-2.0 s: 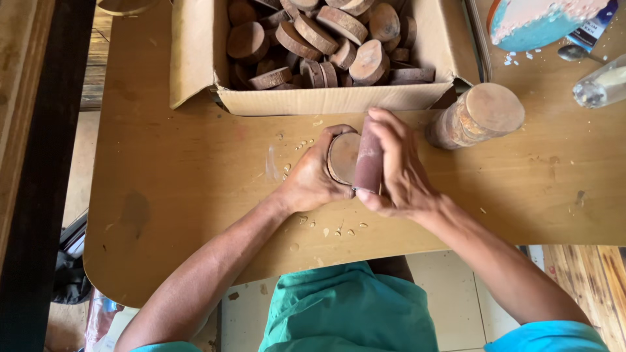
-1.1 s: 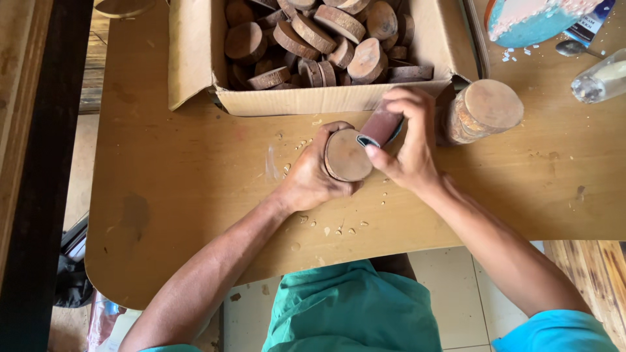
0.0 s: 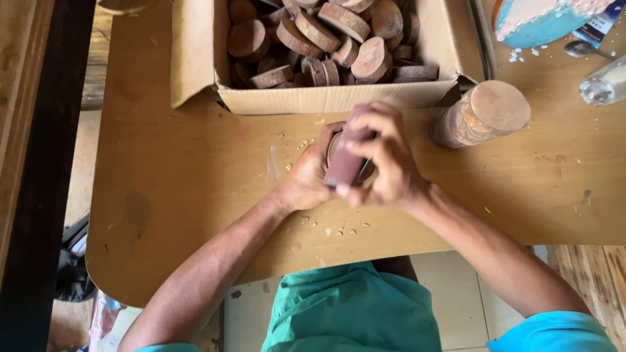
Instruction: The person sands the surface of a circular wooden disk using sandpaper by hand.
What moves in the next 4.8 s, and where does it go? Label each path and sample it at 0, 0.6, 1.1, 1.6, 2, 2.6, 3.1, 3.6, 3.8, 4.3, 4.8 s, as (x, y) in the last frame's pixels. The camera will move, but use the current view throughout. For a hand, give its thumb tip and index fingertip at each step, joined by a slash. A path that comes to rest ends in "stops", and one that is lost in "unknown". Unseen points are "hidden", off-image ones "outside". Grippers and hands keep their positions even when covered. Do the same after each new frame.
rolled maroon sandpaper: (350, 149) (364, 137) (384, 134) (394, 132) (396, 133) (367, 157) (342, 161) (340, 156) (371, 116) (369, 129) (356, 156)
right hand: (337, 183)/(352, 146) (350, 163)/(367, 127) (367, 167)/(386, 133) (379, 157)/(395, 128) (381, 156)/(398, 128) (353, 202)/(359, 157) (325, 214)/(334, 163) (325, 207)/(338, 158) (354, 152)/(375, 111) (353, 168)/(371, 123) (343, 203)/(352, 160)

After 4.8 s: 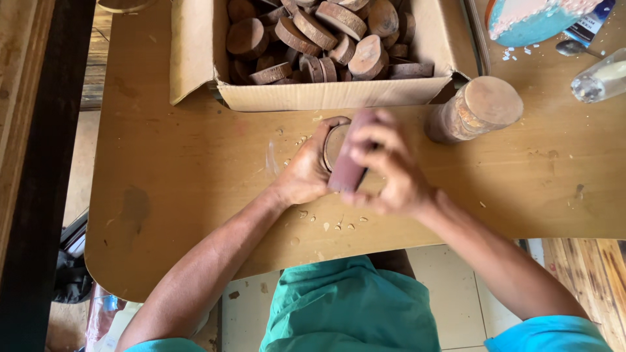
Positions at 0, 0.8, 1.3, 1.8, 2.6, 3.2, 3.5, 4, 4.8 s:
rolled maroon sandpaper: (353, 152) (371, 137) (353, 133) (349, 129) (371, 113) (344, 152) (379, 115) (366, 123) (352, 123)
right hand: (341, 199)/(349, 155) (356, 173)/(371, 132) (334, 154)/(361, 122) (328, 144)/(359, 121) (350, 127)/(380, 108) (326, 174)/(351, 142) (361, 129)/(387, 108) (349, 142)/(372, 115) (338, 142)/(351, 111)

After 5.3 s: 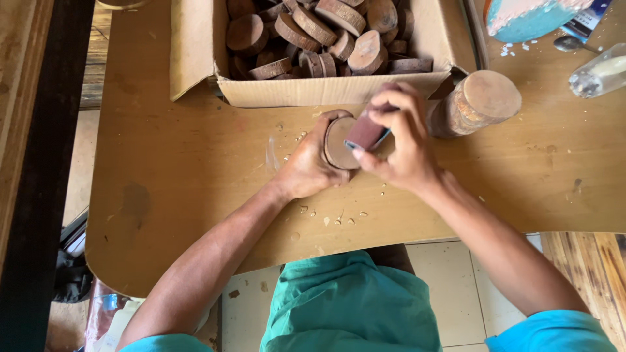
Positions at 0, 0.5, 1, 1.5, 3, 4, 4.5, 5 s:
rolled maroon sandpaper: (371, 123) (382, 120) (364, 121) (348, 134) (371, 151) (349, 145) (357, 122) (375, 123)
right hand: (354, 150)/(371, 118) (366, 139)/(383, 112) (346, 138)/(363, 111) (333, 154)/(345, 124) (354, 191)/(364, 154) (333, 170)/(343, 139) (338, 141)/(353, 110) (359, 146)/(374, 111)

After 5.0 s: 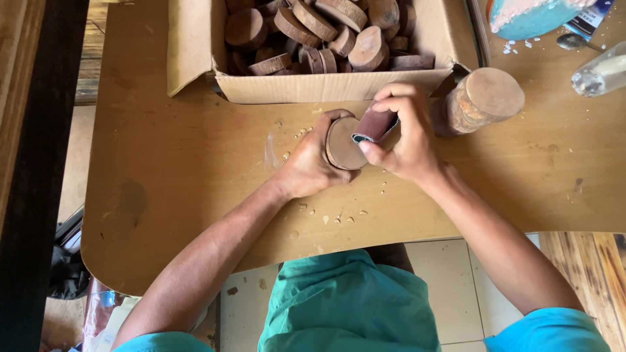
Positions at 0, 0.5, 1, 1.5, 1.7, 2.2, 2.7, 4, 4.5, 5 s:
round wooden disk: (348, 144) (346, 143) (341, 140) (330, 139) (336, 144) (338, 149) (336, 149) stops
rolled maroon sandpaper: (376, 121) (379, 135) (373, 133) (354, 149) (349, 158) (350, 157) (357, 134) (340, 154) (336, 127) (352, 125)
left hand: (359, 176)/(351, 116) (356, 176)/(349, 117) (352, 175)/(343, 113) (304, 107)/(347, 111) (319, 109)/(356, 118) (326, 121)/(352, 138) (324, 121)/(349, 140) (329, 121)/(334, 135) (324, 127)/(354, 139) (328, 122)/(351, 146)
right hand: (360, 144)/(375, 108) (362, 151)/(379, 120) (356, 146)/(372, 118) (330, 170)/(355, 131) (323, 187)/(347, 145) (332, 181)/(352, 142) (340, 157)/(358, 116) (319, 184)/(337, 146) (313, 150)/(330, 113) (331, 149)/(349, 114)

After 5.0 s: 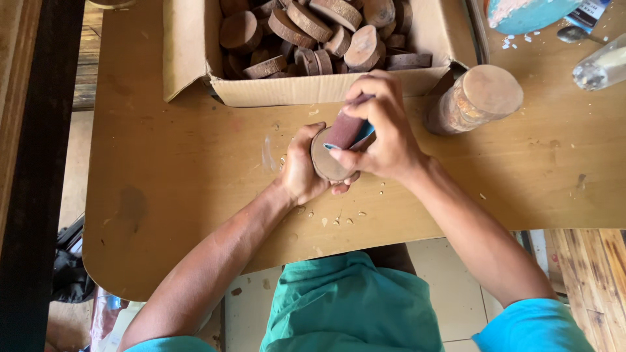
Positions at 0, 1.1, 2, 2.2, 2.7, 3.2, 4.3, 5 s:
rolled maroon sandpaper: (349, 125) (342, 128) (346, 126) (343, 129) (350, 142) (353, 123) (333, 161) (342, 115)
left hand: (325, 122)/(349, 146) (320, 120)/(343, 139) (324, 121)/(351, 130) (324, 121)/(351, 129) (324, 121)/(351, 127) (324, 122)/(349, 127) (324, 124)/(342, 133) (321, 123)/(344, 136)
right hand: (328, 149)/(346, 114) (324, 178)/(331, 106) (331, 167)/(340, 112) (329, 169)/(345, 109) (328, 182)/(338, 122) (336, 155)/(364, 103) (327, 210)/(338, 158) (329, 160)/(353, 107)

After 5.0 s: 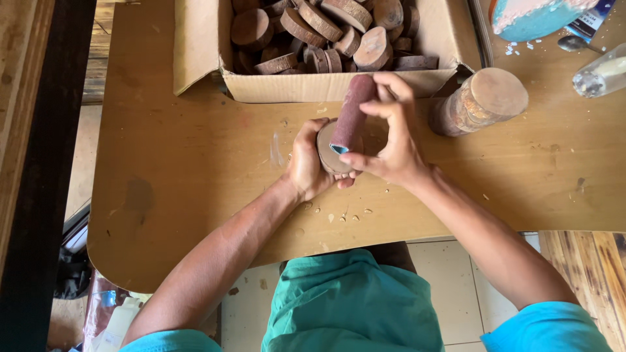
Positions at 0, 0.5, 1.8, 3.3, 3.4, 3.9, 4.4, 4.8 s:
rolled maroon sandpaper: (353, 113) (352, 112) (341, 155) (335, 185) (341, 169) (359, 148) (370, 142) (372, 145)
left hand: (330, 121)/(352, 135) (332, 123)/(354, 137) (333, 117)/(347, 135) (340, 122)/(353, 131) (335, 125)/(347, 132) (327, 122)/(351, 124) stops
right hand: (338, 157)/(364, 106) (336, 152)/(362, 85) (336, 211)/(356, 128) (324, 232)/(337, 152) (346, 222)/(350, 141) (347, 190)/(368, 122) (351, 183)/(379, 119) (351, 188)/(382, 122)

